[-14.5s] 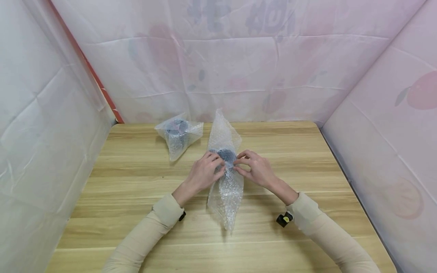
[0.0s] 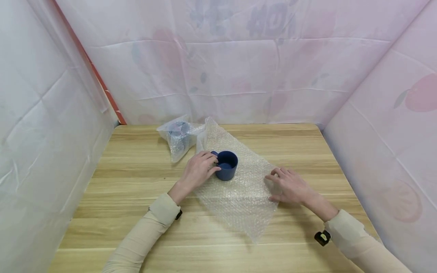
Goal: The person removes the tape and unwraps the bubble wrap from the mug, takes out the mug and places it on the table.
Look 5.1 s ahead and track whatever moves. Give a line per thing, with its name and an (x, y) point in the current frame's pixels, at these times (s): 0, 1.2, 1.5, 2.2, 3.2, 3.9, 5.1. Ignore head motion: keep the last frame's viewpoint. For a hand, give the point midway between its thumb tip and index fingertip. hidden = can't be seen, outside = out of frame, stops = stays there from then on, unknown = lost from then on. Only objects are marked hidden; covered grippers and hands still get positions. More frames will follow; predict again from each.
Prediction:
left hand: (226, 167) (230, 165) (235, 165) (231, 163) (232, 165) (232, 165) (234, 169)

